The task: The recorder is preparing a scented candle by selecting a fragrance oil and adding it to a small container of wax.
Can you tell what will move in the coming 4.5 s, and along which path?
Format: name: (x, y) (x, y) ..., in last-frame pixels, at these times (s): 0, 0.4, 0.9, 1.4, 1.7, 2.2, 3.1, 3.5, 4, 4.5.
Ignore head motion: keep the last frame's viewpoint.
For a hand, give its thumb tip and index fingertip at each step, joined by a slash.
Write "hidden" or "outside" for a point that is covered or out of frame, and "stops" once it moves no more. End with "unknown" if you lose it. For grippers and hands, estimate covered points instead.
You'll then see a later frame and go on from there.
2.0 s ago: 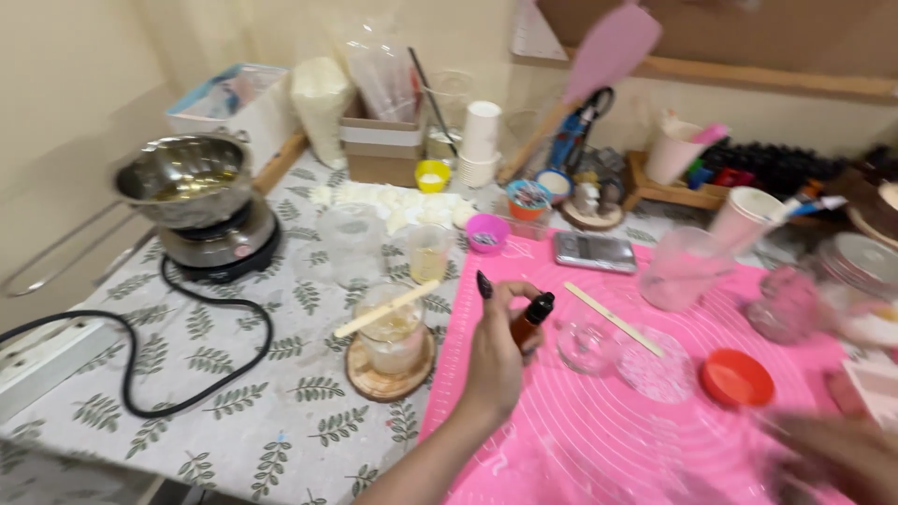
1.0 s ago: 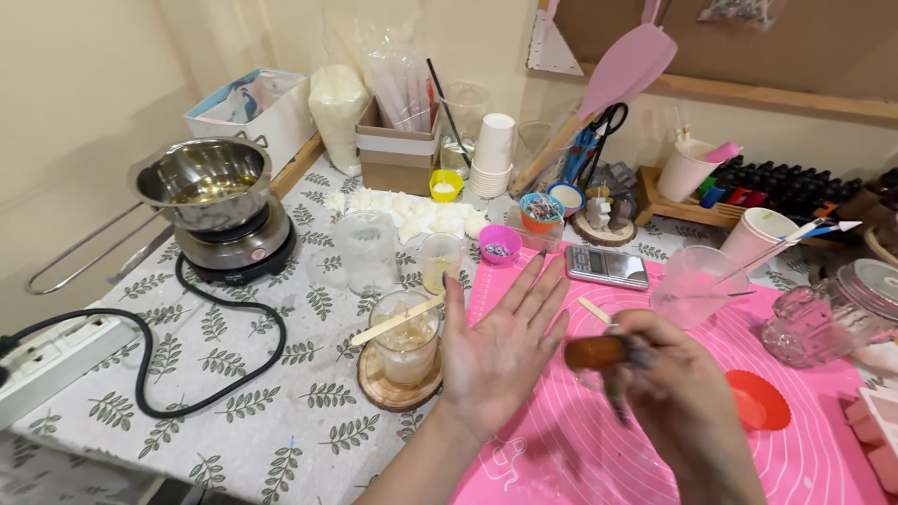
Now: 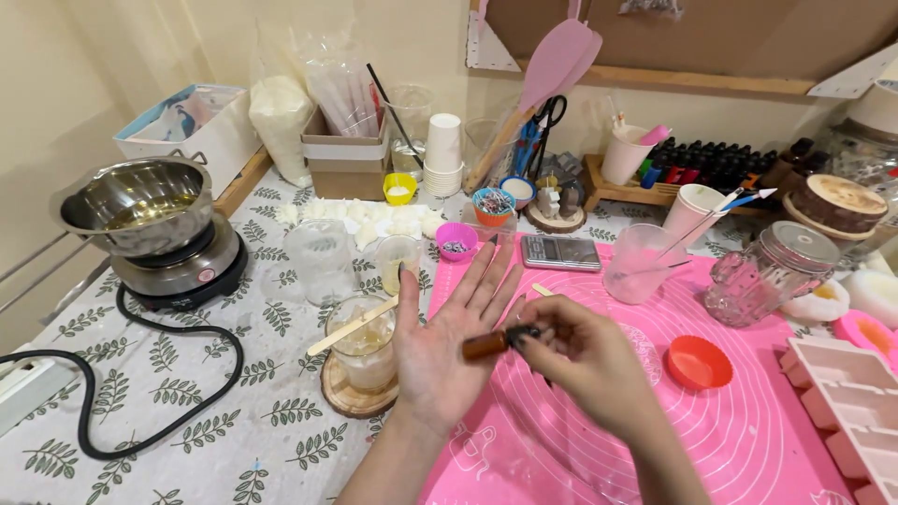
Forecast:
small amber dropper bottle: (485, 345) (502, 365) (561, 373) (577, 353) (566, 349) (571, 375) (569, 372) (578, 367) (569, 376) (610, 361)
black bottle cap: (523, 335) (542, 340) (571, 354) (595, 332) (558, 331) (546, 379) (551, 366) (555, 358) (544, 362) (482, 370)
left hand: (401, 268)/(492, 244) (403, 268)/(491, 243) (402, 265)/(504, 242) (563, 374)/(583, 311) (580, 378)/(558, 289) (560, 395)/(579, 341) (550, 368)/(530, 379) (556, 385)/(559, 349) (553, 379)/(550, 350) (495, 370)/(473, 362)
right hand: (524, 348)/(517, 326) (544, 360)/(527, 332) (594, 349)/(572, 342) (603, 349)/(594, 324) (580, 364)/(553, 334) (591, 370)/(560, 362) (589, 367)/(569, 358) (605, 369)/(576, 353) (596, 383)/(569, 362) (639, 376)/(609, 348)

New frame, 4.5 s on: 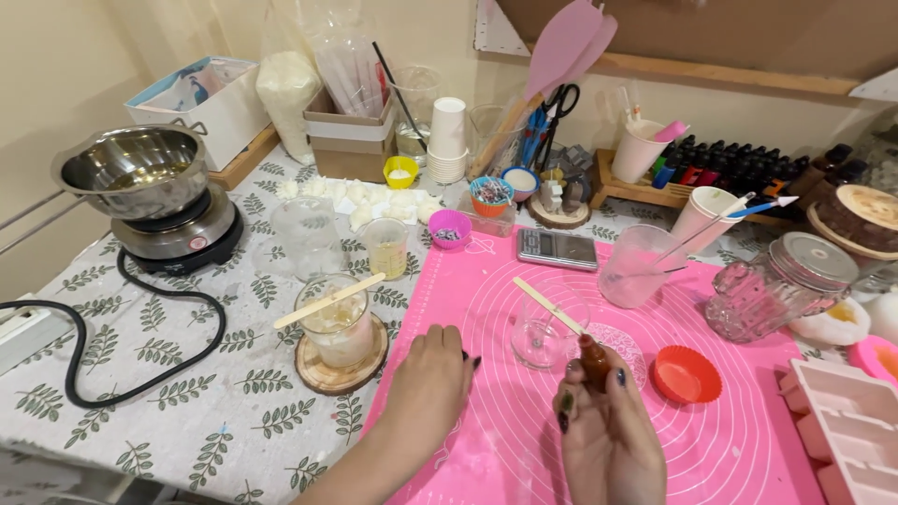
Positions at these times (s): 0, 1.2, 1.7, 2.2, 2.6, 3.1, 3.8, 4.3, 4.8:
small amber dropper bottle: (593, 362) hidden (632, 378) (621, 374) (551, 399) (497, 302) (498, 291) (489, 236) (500, 221)
white paper cup: (448, 121) (452, 122) (462, 39) (490, 415) (483, 413) stops
left hand: (474, 355)/(453, 346) (459, 122)/(440, 107) (462, 45)/(437, 19) (504, 442)/(493, 339) (540, 440)/(527, 360) (494, 331)/(503, 296) (498, 308)/(487, 277) (490, 253)/(478, 225) (504, 248)/(492, 218)

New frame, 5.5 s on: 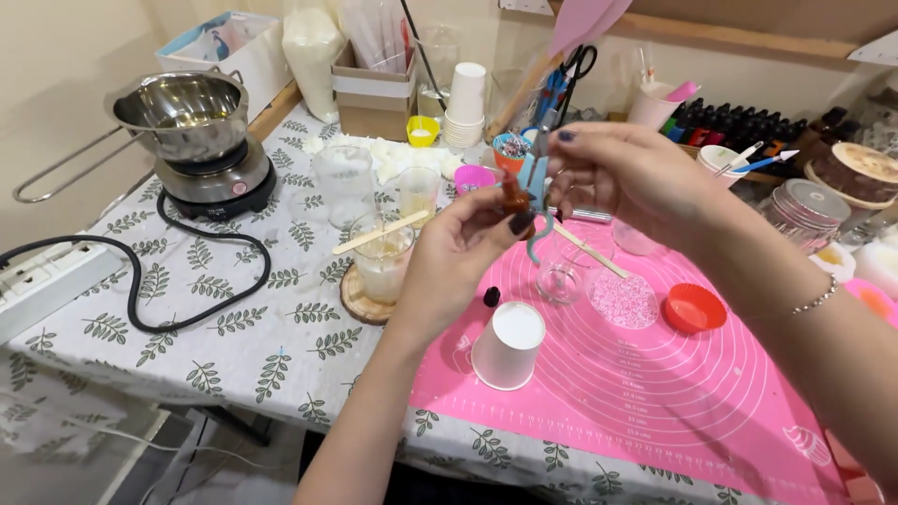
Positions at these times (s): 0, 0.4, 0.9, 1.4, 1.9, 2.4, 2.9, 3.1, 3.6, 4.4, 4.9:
small amber dropper bottle: (516, 201) (525, 197) (527, 209) (531, 213) (541, 238) (506, 253) (505, 272) (510, 277) (538, 283) (553, 293) (563, 307)
light blue scissors: (536, 182) (553, 191) (559, 206) (561, 209) (574, 237) (624, 230) (585, 314) (588, 322) (608, 331) (642, 339) (666, 352)
left hand: (518, 224)/(522, 199) (520, 211)/(545, 198) (510, 216)/(541, 207) (514, 219)/(545, 221) (525, 241)/(551, 237) (507, 268)/(517, 247) (505, 292)/(497, 254) (511, 295)/(505, 259) (536, 301)/(530, 265) (554, 314)/(544, 276) (562, 337)/(551, 291)
right hand: (568, 144)/(548, 155) (567, 202)/(523, 166) (567, 230)/(533, 196) (576, 224)/(542, 201) (569, 261)/(547, 219) (623, 254)/(599, 224) (602, 356)/(583, 281) (612, 365)/(583, 281) (633, 380)/(604, 289) (665, 375)/(617, 315) (689, 387)/(629, 341)

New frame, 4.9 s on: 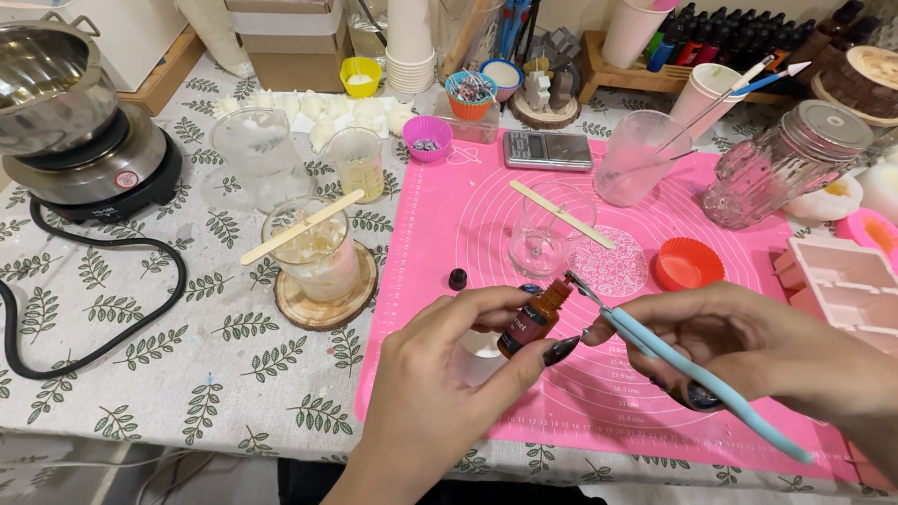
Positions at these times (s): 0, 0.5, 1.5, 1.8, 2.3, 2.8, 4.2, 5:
small amber dropper bottle: (535, 317) (536, 318) (622, 342) (614, 345) (606, 344) (520, 387) (448, 319) (437, 318)
light blue scissors: (659, 348) (662, 365) (676, 397) (672, 398) (677, 390) (639, 344) (613, 339) (609, 337)
left hand: (536, 356)/(519, 296) (540, 352)/(526, 298) (583, 380)/(596, 358) (572, 384)/(588, 359) (593, 365)/(586, 344) (524, 404)/(524, 352) (403, 350)/(425, 289) (385, 359)/(411, 297)
right hand: (688, 389)/(615, 330) (683, 409)/(614, 323) (683, 441)/(662, 399) (675, 443)/(653, 407) (685, 443)/(655, 395) (643, 378)/(636, 332) (620, 364)/(630, 333) (619, 366)/(628, 334)

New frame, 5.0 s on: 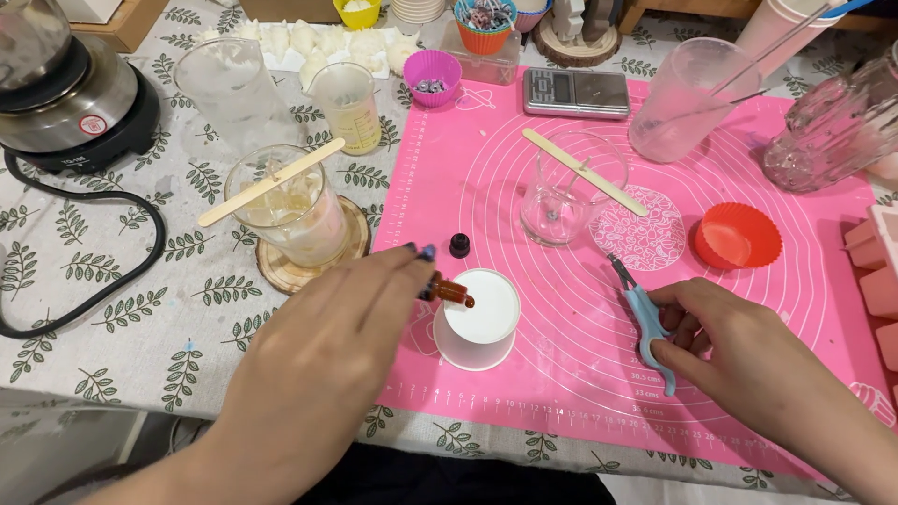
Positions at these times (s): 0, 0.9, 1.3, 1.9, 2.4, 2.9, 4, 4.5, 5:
small amber dropper bottle: (443, 290) (393, 314) (397, 317) (389, 305) (395, 314) (408, 289) outside outside hidden
black bottle cap: (459, 244) (459, 244) (459, 244) (468, 255) (411, 240) (428, 256) outside outside hidden
light blue scissors: (643, 316) (619, 318) (615, 330) (623, 328) (623, 328) (623, 328) (623, 328) hidden hidden
left hand: (383, 334)/(414, 264) (388, 354)/(401, 304) (395, 351)/(404, 302) (383, 344)/(396, 297) (362, 331)/(419, 323) (393, 321)/(407, 273) (407, 185)/(374, 95) unknown
right hand: (647, 344)/(661, 310) (631, 343)/(628, 302) (628, 347)/(631, 319) (476, 271)/(448, 251) (440, 239)/(389, 226) (432, 236)/(424, 208) outside outside outside

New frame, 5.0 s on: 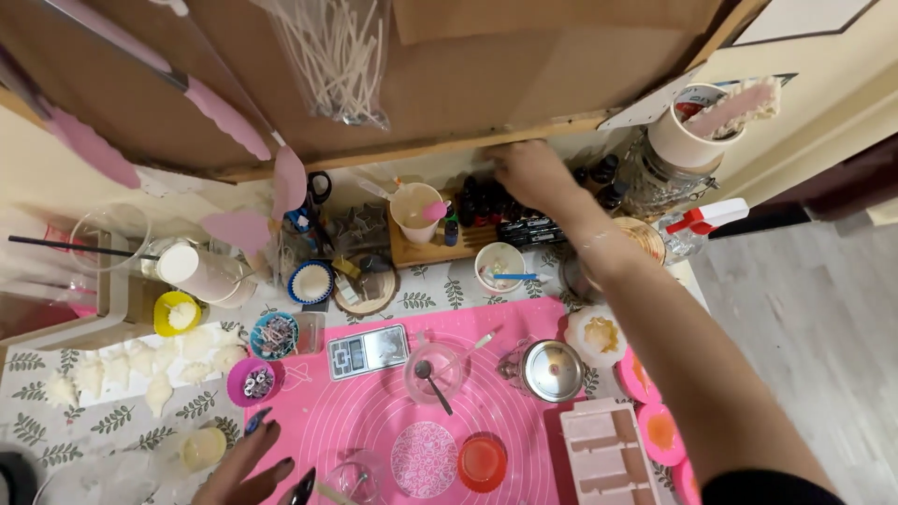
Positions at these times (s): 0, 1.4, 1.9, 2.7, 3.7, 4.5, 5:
dark bottle with black label: hidden hidden hidden hidden hidden (474, 233) (480, 267)
left hand: (292, 478)/(266, 421) (326, 465)/(326, 415) (334, 466)/(331, 415) (347, 459)/(343, 406) (366, 350)/(348, 290) (423, 286)/(423, 248) (413, 327)/(401, 270)
right hand: (500, 170)/(491, 159) (526, 207)/(520, 191) (514, 212)/(505, 195) (515, 193)/(514, 179) (513, 199)/(509, 181) (511, 228)/(495, 211) (502, 250)/(481, 229)

